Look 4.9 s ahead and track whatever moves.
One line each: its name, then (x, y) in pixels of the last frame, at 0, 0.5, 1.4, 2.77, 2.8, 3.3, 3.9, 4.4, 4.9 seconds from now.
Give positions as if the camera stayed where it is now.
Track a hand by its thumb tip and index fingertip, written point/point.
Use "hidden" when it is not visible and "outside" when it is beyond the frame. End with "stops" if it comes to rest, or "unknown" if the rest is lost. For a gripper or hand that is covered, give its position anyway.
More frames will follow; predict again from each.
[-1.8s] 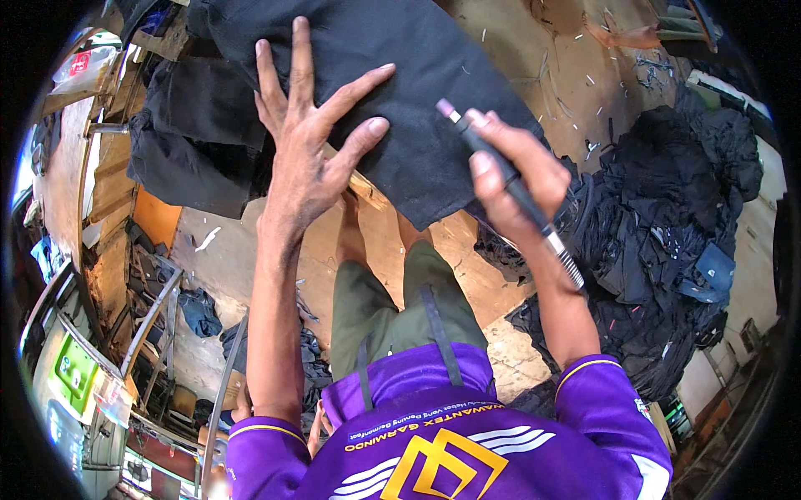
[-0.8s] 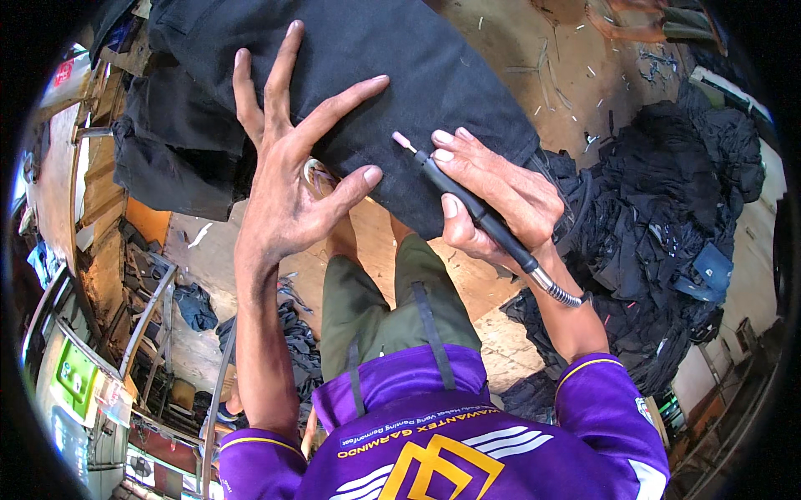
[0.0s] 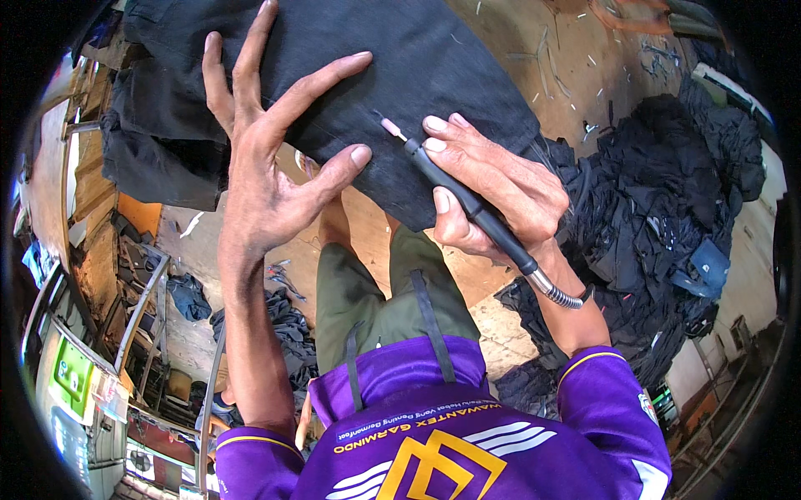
black rotary grinder handpiece with pink tip: (472, 204) (486, 211) (500, 227) (534, 257) (533, 258) (505, 265) (509, 261) (520, 251) (524, 255)
black denim shorts: (325, 81) (327, 87) (334, 89) (358, 99) (359, 101) (355, 112) stops
left hand: (368, 155)/(362, 66) (375, 157)/(360, 67) (377, 159)/(362, 68) (451, 215)/(399, 158) (448, 218)/(395, 158) (432, 209)/(343, 153) (434, 208)/(340, 151) (432, 209)/(341, 151) (423, 209)/(327, 158)
right hand: (448, 181)/(438, 146) (461, 187)/(455, 152) (474, 203)/(474, 170) (519, 234)/(520, 203) (516, 239)/(516, 209) (485, 251)/(480, 225) (492, 240)/(491, 214) (500, 231)/(504, 205) (512, 239)/(511, 210)

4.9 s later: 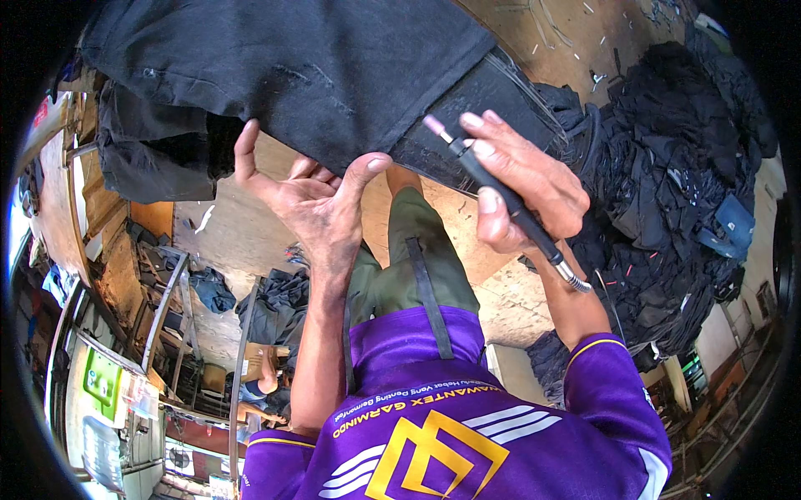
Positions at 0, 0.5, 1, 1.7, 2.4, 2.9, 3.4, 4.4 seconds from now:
black rotary grinder handpiece with pink tip: (506, 196) (492, 201) (487, 201) (502, 191) (519, 176) (523, 172) (504, 187) (498, 187)
left hand: (380, 158)/(263, 122) (358, 141)/(334, 129) (356, 140)/(332, 126) (353, 140)/(328, 126) (351, 143)/(328, 130) (350, 142)/(329, 132) (354, 139)/(331, 126) (355, 139)/(333, 132)
right hand: (487, 177)/(479, 139) (464, 180)/(451, 147) (459, 184)/(446, 147) (476, 167)/(468, 133) (493, 154)/(495, 109) (500, 148)/(500, 105) (481, 166)/(472, 132) (473, 168)/(466, 130)

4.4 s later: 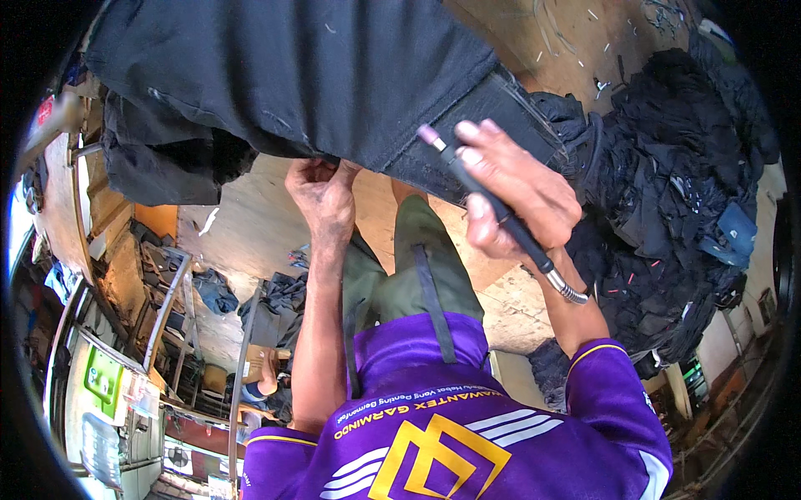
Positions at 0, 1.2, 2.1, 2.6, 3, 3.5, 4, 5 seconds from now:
black rotary grinder handpiece with pink tip: (498, 206) (574, 200) (537, 296) (449, 347) (445, 365) (542, 240) (580, 244) (253, 207)
black denim shorts: (288, 75) (397, 90) (253, 293) (81, 217) (138, 139) stops
black denim shorts: hidden (541, 165) (541, 165) (541, 165) (541, 165) (541, 165) (564, 175) (322, 50)
left hand: (359, 151)/(338, 144) outside (325, 329)/(325, 319) (49, 220)/(43, 211) (258, 207)/(252, 165) (271, 220)/(273, 191) (574, 256)/(607, 226) outside
right hand: (474, 187)/(468, 149) (582, 160)/(593, 153) (532, 277)/(544, 270) (435, 331)/(451, 326) (443, 345)/(454, 336) (539, 216)/(564, 226) (586, 224)/(599, 228) (190, 173)/(209, 134)

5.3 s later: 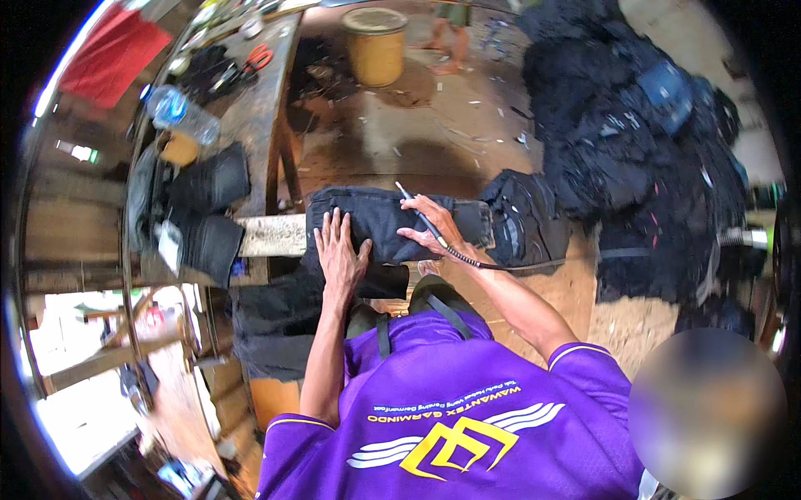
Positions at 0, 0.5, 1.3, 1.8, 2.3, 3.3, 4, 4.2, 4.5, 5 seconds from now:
black rotary grinder handpiece with pink tip: (427, 222) (445, 212) (390, 234) (391, 232) (394, 231) (396, 226) (398, 221) (399, 220) (400, 218) (427, 204)
left hand: (371, 243)/(350, 213) (364, 240)/(335, 217) (363, 238)/(326, 216) (361, 239)/(325, 217) (360, 240)/(323, 219) (360, 241)/(322, 221) (361, 242)/(327, 222) (362, 242)/(329, 221) (364, 243)/(347, 221) (364, 241)/(318, 225)
right hand: (402, 229)/(407, 204) (424, 204)/(421, 200) (379, 237)/(370, 224) (379, 237)/(371, 222) (386, 234)/(373, 219) (385, 229)/(376, 213) (387, 225)/(378, 210) (386, 223)/(379, 208) (386, 221)/(380, 207) (414, 197)/(410, 184)

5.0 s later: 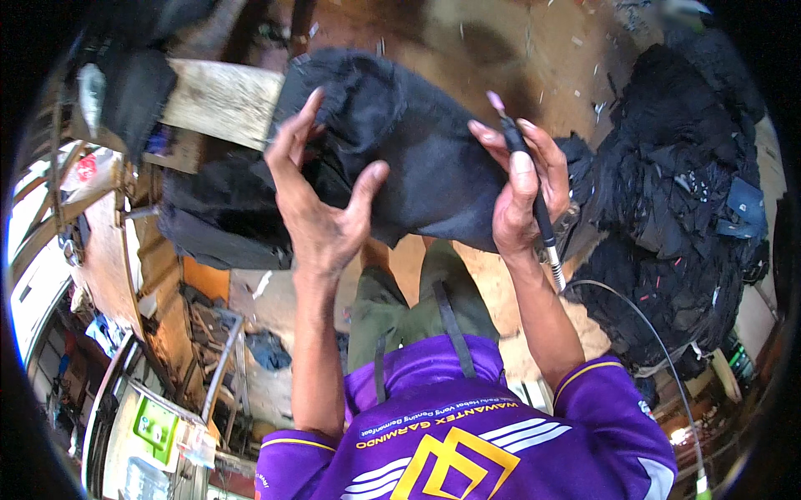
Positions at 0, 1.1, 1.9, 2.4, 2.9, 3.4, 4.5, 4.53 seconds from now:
black rotary grinder handpiece with pink tip: (532, 184) (515, 150) (436, 115) (482, 201) (463, 192) (467, 198) (480, 199) (483, 199)
black denim shorts: (400, 150) (406, 151) (357, 149) (386, 148) (369, 151) (374, 152) hidden hidden
left hand: (380, 171)/(302, 112) (405, 110)/(355, 86) (320, 121)/(247, 72) (392, 184)/(380, 126) (395, 185)/(381, 105) (395, 188)/(381, 107) unknown
right hand: (521, 159)/(519, 124) (476, 116)/(516, 89) (375, 89)/(427, 50) (450, 188)/(450, 161) (427, 171)/(422, 152) (437, 179)/(430, 154) (452, 180)/(440, 158) (453, 180)/(441, 157)

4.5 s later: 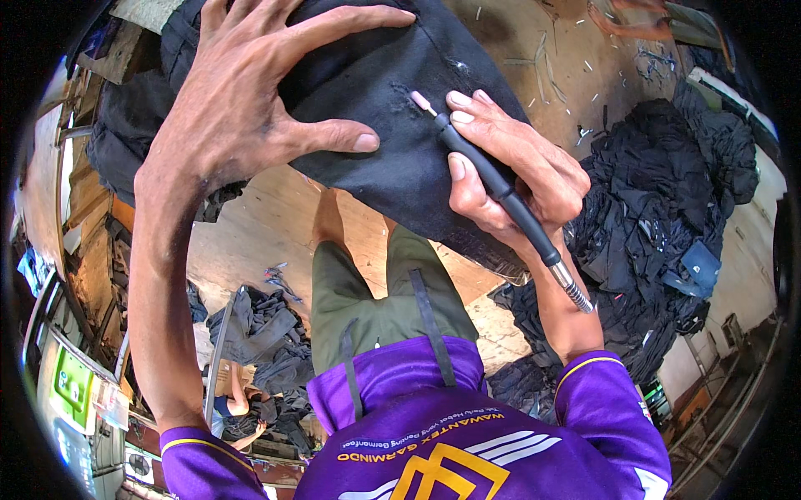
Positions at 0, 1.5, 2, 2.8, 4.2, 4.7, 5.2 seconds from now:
black rotary grinder handpiece with pink tip: (499, 187) (509, 175) (580, 210) (550, 136) (479, 251) (490, 242) (471, 257)
black denim shorts: hidden hidden (343, 70) (322, 97) (332, 120) (334, 116) (337, 113)
right hand: (464, 150)/(461, 114) (473, 140)/(476, 105) (561, 189)/(564, 147) (482, 98)/(520, 70) (442, 216)/(446, 200) (454, 204)/(462, 184) (436, 223)/(435, 207)

